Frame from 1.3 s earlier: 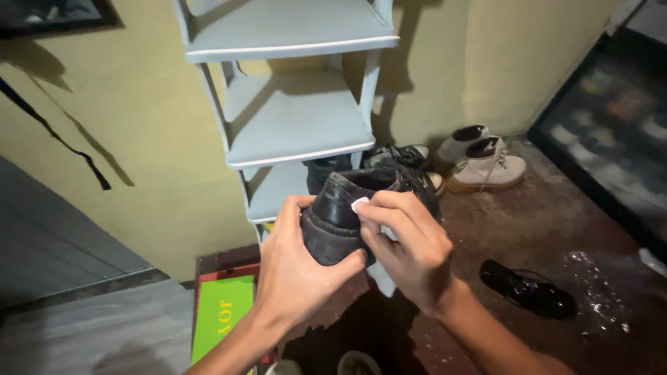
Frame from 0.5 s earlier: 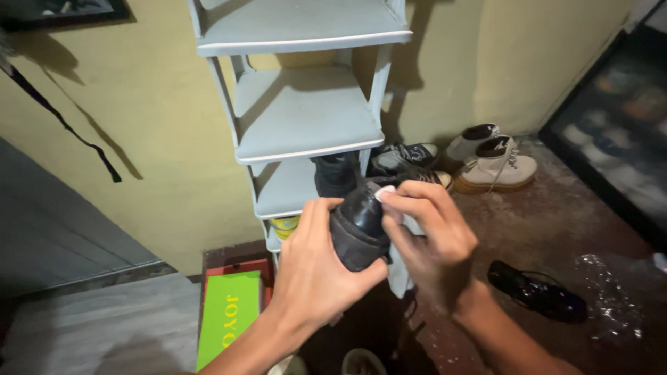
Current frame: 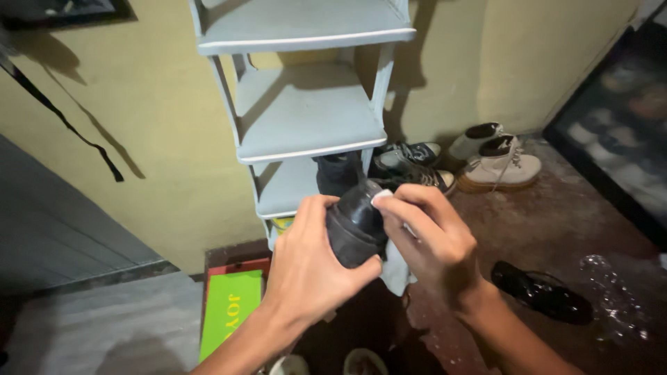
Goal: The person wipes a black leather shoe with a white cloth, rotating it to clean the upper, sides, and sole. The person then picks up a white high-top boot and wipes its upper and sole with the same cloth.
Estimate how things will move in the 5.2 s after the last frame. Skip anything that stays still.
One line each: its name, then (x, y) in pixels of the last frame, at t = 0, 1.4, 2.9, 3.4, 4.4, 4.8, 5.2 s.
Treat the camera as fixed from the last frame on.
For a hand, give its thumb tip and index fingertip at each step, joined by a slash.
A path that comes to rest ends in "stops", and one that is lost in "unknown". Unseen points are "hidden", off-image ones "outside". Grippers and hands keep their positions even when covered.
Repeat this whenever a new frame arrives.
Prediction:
black leather shoe: (356, 222) (358, 211) (343, 196) (339, 191) (352, 206) (348, 206) (341, 206)
white cloth: (395, 266) (421, 267) (393, 252) (391, 263) (392, 270) (391, 270) (385, 267)
left hand: (373, 257)/(335, 203) (371, 248)/(329, 184) (379, 244)/(306, 200) (376, 242)/(296, 190) (380, 261)/(307, 193) (365, 260)/(301, 189) (364, 260)/(298, 190)

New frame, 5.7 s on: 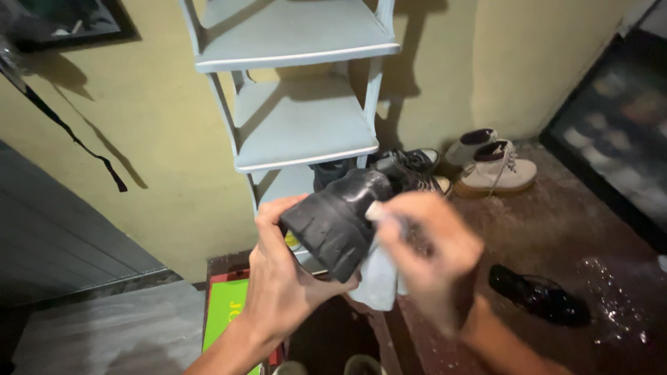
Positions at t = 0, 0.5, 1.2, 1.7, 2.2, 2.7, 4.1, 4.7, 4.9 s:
black leather shoe: (338, 219) (336, 220) (333, 222) (325, 211) (364, 223) (403, 273) (334, 228) (334, 217) (337, 208)
white cloth: (376, 273) (381, 270) (382, 272) (367, 260) (407, 224) (421, 186) (358, 228) (357, 243) (351, 234)
left hand: (357, 266)/(295, 198) (353, 267)/(296, 197) (356, 270)/(296, 205) (348, 260)/(282, 201) (369, 274)/(312, 207) (366, 278)/(367, 237) (316, 213)/(337, 208) (319, 219)/(338, 214) (323, 217)/(337, 230)
right hand: (385, 218)/(389, 206) (386, 216)/(389, 206) (378, 210)/(382, 198) (375, 225)/(376, 215) (420, 178)/(411, 172) (428, 187)/(420, 190) (349, 225)/(347, 204) (347, 228)/(351, 216) (350, 227)/(357, 219)

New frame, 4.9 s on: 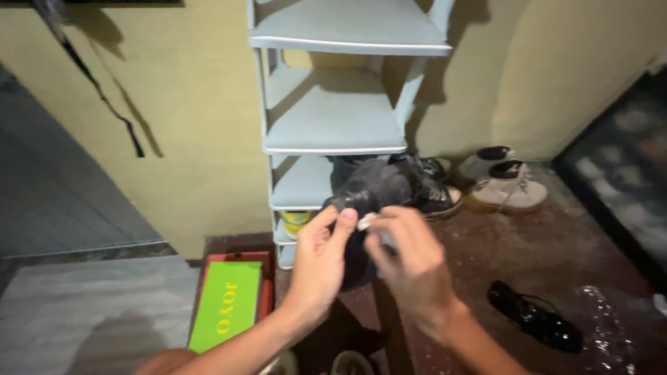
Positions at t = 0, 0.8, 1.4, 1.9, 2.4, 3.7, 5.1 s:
black leather shoe: (365, 203) (370, 199) (366, 204) (342, 210) (365, 210) (354, 230) (373, 239)
white cloth: (377, 231) (379, 263) (393, 262) (395, 257) (393, 255) (378, 274) (428, 276)
left hand: (350, 211)/(361, 225) (363, 226)/(373, 221) (374, 248)/(372, 247) (371, 258)/(368, 247) (366, 238)/(355, 251) (353, 217)/(361, 214) (357, 228)/(361, 186)
right hand: (377, 224)/(386, 217) (381, 215)/(389, 207) (393, 218)/(394, 207) (393, 221)/(392, 205) (390, 218)/(391, 202) (375, 224)/(381, 214) (390, 245)/(397, 188)

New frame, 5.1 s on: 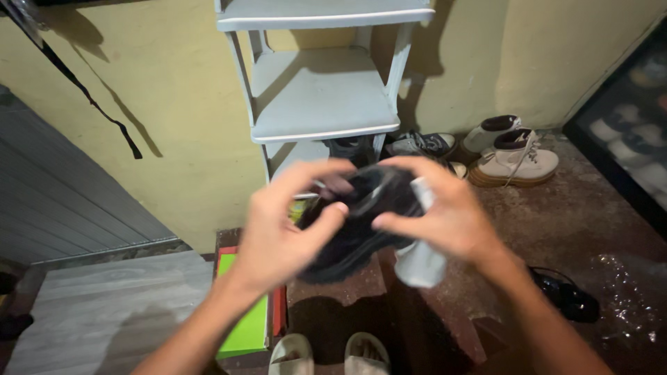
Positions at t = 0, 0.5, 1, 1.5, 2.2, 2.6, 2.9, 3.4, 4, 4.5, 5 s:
black leather shoe: (360, 221) (380, 201) (356, 179) (375, 166) (375, 173) (373, 180) (369, 181) (372, 180) (363, 188) (363, 170) (361, 183)
white cloth: (420, 255) (438, 246) (484, 177) (377, 223) (356, 213) (395, 270) (406, 263) (401, 260) (405, 258) (382, 241) (384, 240)
left hand: (339, 211)/(340, 168) (356, 288)/(341, 156) (346, 256)/(301, 158) (368, 256)/(315, 168) (355, 263)/(310, 172) (353, 268)/(315, 173) (360, 270)/(319, 180) (355, 268)/(320, 176) (352, 262)/(317, 173) (355, 253)/(310, 165) (352, 259)/(311, 164)
right hand: (380, 226)/(383, 167) (410, 194)/(415, 151) (543, 123)/(516, 116) (362, 218)/(359, 199) (359, 233)/(355, 214) (365, 226)/(356, 203) (370, 221)/(363, 196) (371, 212)/(361, 189) (374, 198)/(374, 180) (375, 204)/(372, 175) (382, 189)/(382, 171)

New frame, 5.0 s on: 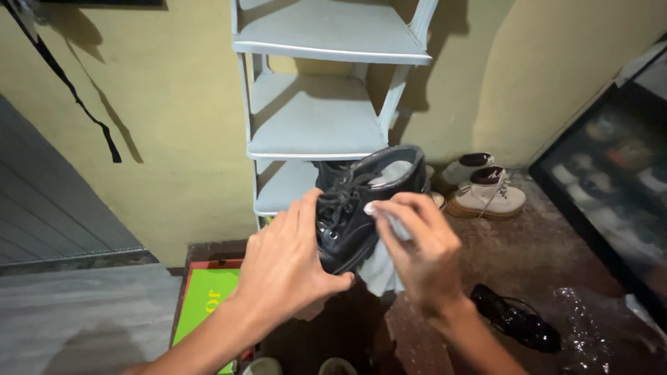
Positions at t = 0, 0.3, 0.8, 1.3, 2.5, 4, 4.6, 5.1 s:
black leather shoe: (361, 206) (361, 203) (366, 201) (369, 198) (368, 209) (370, 217) stops
white cloth: (381, 262) (380, 263) (378, 270) (392, 262) (415, 257) (415, 269) (421, 260) (421, 264)
left hand: (348, 280)/(314, 186) (350, 277)/(315, 183) (347, 277)/(314, 187) (356, 278)/(315, 186) (355, 286)/(314, 192) (360, 293)/(329, 200) (359, 289)/(332, 201) (354, 290)/(328, 202)
right hand: (381, 213)/(383, 197) (383, 216)/(385, 204) (385, 218)/(388, 205) (396, 215)/(401, 203) (407, 208)/(413, 197) (415, 196)/(427, 192) (431, 190)/(441, 186) (424, 195)/(432, 194)

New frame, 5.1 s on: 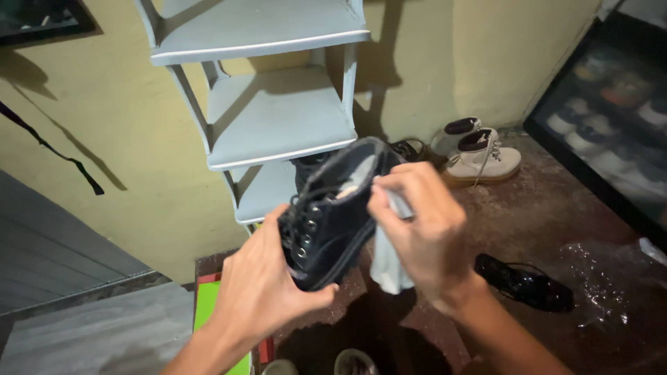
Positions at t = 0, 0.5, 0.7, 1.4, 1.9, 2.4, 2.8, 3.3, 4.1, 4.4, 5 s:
black leather shoe: (336, 214) (339, 213) (328, 206) (332, 198) (322, 190) stops
white cloth: (389, 252) (381, 251) (368, 248) (368, 246) (358, 252) (363, 251) (358, 256) (356, 256) (358, 257) (352, 256) (352, 267)
left hand: (330, 289)/(290, 203) (337, 290)/(289, 202) (330, 285)/(282, 201) (326, 279)/(273, 196) (324, 274)/(268, 207) (326, 276)/(266, 203) (328, 276)/(270, 205) (328, 275)/(270, 206) (332, 273)/(267, 203) (331, 270)/(269, 204) (325, 272)/(271, 205)
right hand: (382, 180)/(389, 178) (373, 181)/(377, 173) (356, 194)/(356, 181) (362, 190)/(368, 175) (350, 209)/(350, 193) (359, 204)/(359, 190) (349, 209)/(348, 196) (345, 211)/(345, 200) (344, 211)/(344, 200) (342, 215)/(340, 201) (335, 234)/(332, 220)

